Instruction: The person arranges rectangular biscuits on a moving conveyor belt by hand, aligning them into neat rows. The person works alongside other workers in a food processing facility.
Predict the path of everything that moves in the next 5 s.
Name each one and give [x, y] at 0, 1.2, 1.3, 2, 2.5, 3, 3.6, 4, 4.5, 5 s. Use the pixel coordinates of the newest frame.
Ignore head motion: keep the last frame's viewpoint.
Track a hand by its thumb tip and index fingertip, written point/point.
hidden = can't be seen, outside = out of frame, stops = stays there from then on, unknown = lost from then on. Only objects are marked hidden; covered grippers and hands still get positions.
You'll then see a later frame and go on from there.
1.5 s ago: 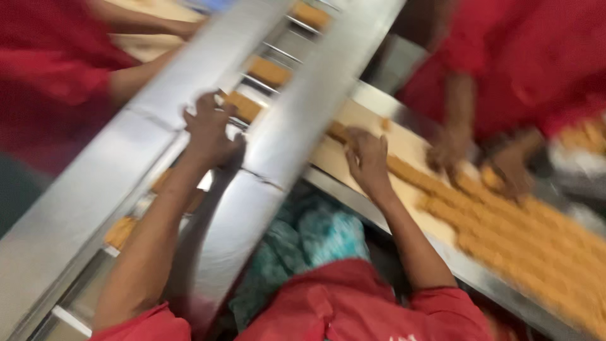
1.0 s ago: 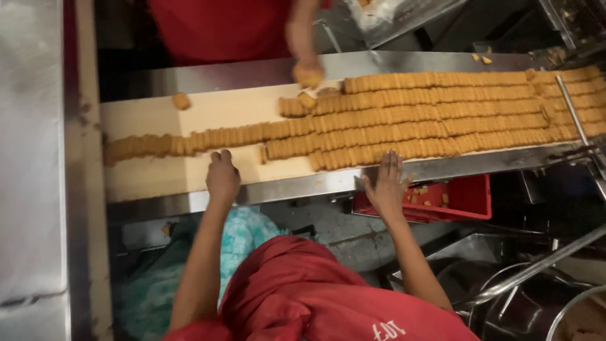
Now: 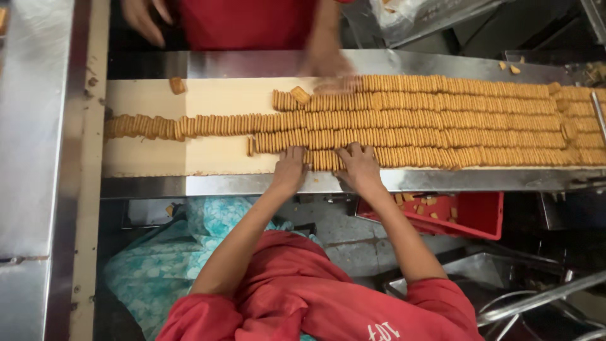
stack of golden biscuits: [311, 160] outside outside hidden hidden hidden hidden hidden hidden hidden
stack of golden biscuits: [331, 160] outside outside hidden hidden hidden hidden hidden hidden hidden
stack of golden biscuits: hidden hidden hidden [253, 152] [268, 159] [256, 163] outside outside hidden hidden
stack of golden biscuits: hidden hidden hidden [286, 151] [287, 156] [256, 169] outside outside hidden hidden
left hand: [307, 167]/[302, 150] outside outside [238, 162]/[239, 133] [268, 174]/[263, 149] [273, 175]/[256, 156] outside outside [170, 150]/[158, 126] [341, 180]/[342, 152]
right hand: [336, 177]/[337, 153] outside outside [334, 170]/[352, 145] [294, 172]/[297, 146] [264, 178]/[260, 151] outside outside [238, 174]/[233, 150] [354, 180]/[386, 160]

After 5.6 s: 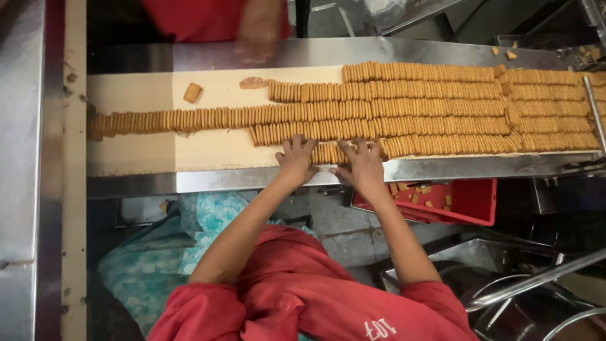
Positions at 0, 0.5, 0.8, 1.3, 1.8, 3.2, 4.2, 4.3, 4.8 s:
stack of golden biscuits: [318, 153] [312, 151] [189, 139] outside hidden hidden hidden hidden hidden
stack of golden biscuits: [337, 152] [328, 151] [233, 111] outside hidden hidden hidden hidden hidden
stack of golden biscuits: hidden hidden hidden hidden hidden [252, 154] outside outside hidden
stack of golden biscuits: hidden hidden hidden hidden hidden [266, 155] outside outside hidden
left hand: [317, 173]/[314, 144] [323, 163]/[311, 140] [194, 145]/[176, 107] outside outside [260, 167]/[250, 144] outside outside [0, 187]/outside
right hand: [332, 171]/[339, 143] [322, 164]/[329, 140] [223, 126]/[221, 94] outside [28, 92]/[33, 54] [259, 170]/[265, 143] outside outside [53, 137]/[49, 124]

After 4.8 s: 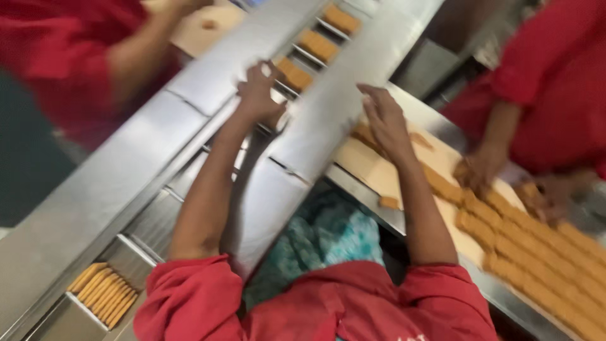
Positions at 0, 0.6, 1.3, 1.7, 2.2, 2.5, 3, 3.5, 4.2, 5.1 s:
single golden biscuit: [388, 202] [420, 196] hidden hidden hidden hidden hidden hidden hidden hidden
stack of golden biscuits: hidden hidden [461, 223] [448, 222] [446, 224] [429, 149] [246, 120] hidden hidden hidden
stack of golden biscuits: hidden hidden [486, 237] [472, 232] [463, 233] [449, 162] [252, 69] hidden hidden hidden
stack of golden biscuits: hidden hidden hidden hidden hidden hidden hidden hidden [427, 201] [409, 192]
stack of golden biscuits: hidden hidden hidden hidden hidden hidden hidden hidden [449, 211] [430, 204]
left hand: [288, 106]/[286, 74] [400, 203]/[409, 188] [445, 231]/[454, 211] [429, 231]/[447, 212] [437, 229]/[447, 215] [435, 173]/[439, 139] [257, 133]/[252, 109] [318, 96]/[323, 83] [419, 210]/[429, 187] [412, 208]/[413, 185]
right hand: [369, 102]/[364, 91] [447, 222]/[448, 207] [479, 251]/[510, 242] [472, 251]/[485, 231] [450, 241]/[470, 224] [440, 175]/[455, 153] [247, 89]/[256, 62] [372, 172]/[383, 150] [431, 221]/[460, 210] [423, 218]/[433, 197]

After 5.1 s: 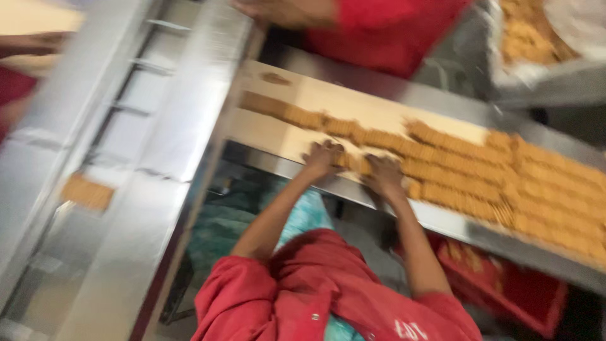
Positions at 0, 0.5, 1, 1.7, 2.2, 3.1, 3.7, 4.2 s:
stack of golden biscuits: [342, 159] [48, 103] [152, 87] hidden hidden hidden hidden hidden
stack of golden biscuits: [365, 167] [214, 65] [178, 19] hidden hidden hidden hidden hidden
stack of golden biscuits: hidden hidden hidden hidden [395, 184] [378, 191] [281, 118] [145, 113]
stack of golden biscuits: hidden hidden hidden hidden [429, 193] [400, 201] [298, 122] [158, 62]
left hand: [347, 175]/[345, 152] [131, 124]/[118, 90] [163, 96]/[155, 76] [324, 154]/[322, 137] [365, 184]/[370, 170] [371, 181]/[372, 176] [292, 130]/[286, 102] [160, 123]/[151, 105]
right hand: [361, 181]/[368, 159] [210, 83]/[210, 47] [166, 31]/[182, 10] [387, 147]/[396, 134] [428, 217]/[460, 203] [397, 213]/[407, 191] [289, 142]/[291, 107] [144, 79]/[155, 51]

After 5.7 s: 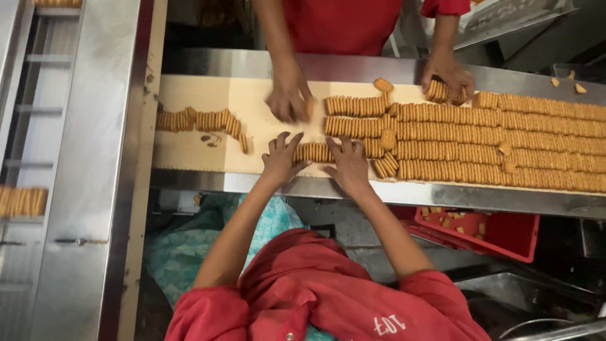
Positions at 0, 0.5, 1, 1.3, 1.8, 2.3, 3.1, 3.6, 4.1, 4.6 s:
stack of golden biscuits: [302, 152] [287, 153] outside [16, 226] [31, 224] hidden hidden hidden hidden hidden
stack of golden biscuits: [326, 152] [325, 153] [79, 113] [23, 166] [40, 166] hidden hidden hidden hidden hidden
stack of golden biscuits: hidden hidden hidden hidden hidden hidden [338, 151] [334, 158] [340, 161] [68, 163]
stack of golden biscuits: hidden hidden hidden hidden hidden hidden [365, 154] [358, 157] [354, 167] [97, 130]
left hand: [311, 165]/[301, 136] [294, 162]/[290, 135] outside [11, 241]/[10, 213] [17, 149]/[14, 129] [168, 73]/[161, 54] [330, 159]/[329, 141] [329, 170]/[332, 140] [342, 174]/[347, 149] [82, 176]/[65, 149]
right hand: [325, 171]/[330, 143] [314, 162]/[322, 136] [74, 140]/[42, 99] [23, 187]/outside [18, 104]/[10, 66] [336, 202]/[339, 188] [344, 172]/[364, 144] [355, 173]/[368, 149] [339, 177]/[352, 150] [105, 158]/[76, 113]

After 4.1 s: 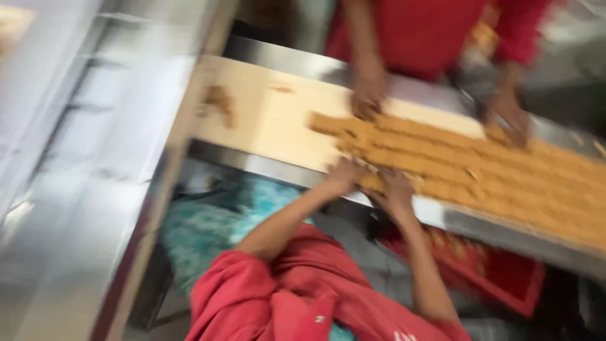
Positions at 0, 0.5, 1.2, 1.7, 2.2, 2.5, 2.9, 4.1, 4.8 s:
stack of golden biscuits: [364, 177] [130, 124] [120, 90] hidden hidden hidden hidden hidden hidden
stack of golden biscuits: [378, 184] [167, 100] [114, 49] hidden hidden hidden hidden hidden hidden
stack of golden biscuits: hidden hidden hidden hidden [347, 146] [343, 152] [323, 155] [211, 92] [91, 128]
stack of golden biscuits: hidden hidden hidden hidden [370, 158] [370, 158] [347, 167] [221, 101] [64, 90]
left hand: [363, 190]/[372, 167] [139, 139]/[130, 112] [133, 100]/[126, 83] [93, 64]/[82, 32] [313, 160]/[325, 132] [332, 162]/[339, 137] [319, 161]/[319, 143] [221, 115]/[212, 80] [107, 143]/[100, 121]
right hand: [362, 191]/[379, 168] [166, 126]/[154, 81] [108, 57]/[121, 26] [108, 12]/outside [335, 180]/[364, 155] [358, 180]/[387, 163] [344, 183]/[361, 155] [222, 121]/[219, 78] [72, 83]/[80, 54]

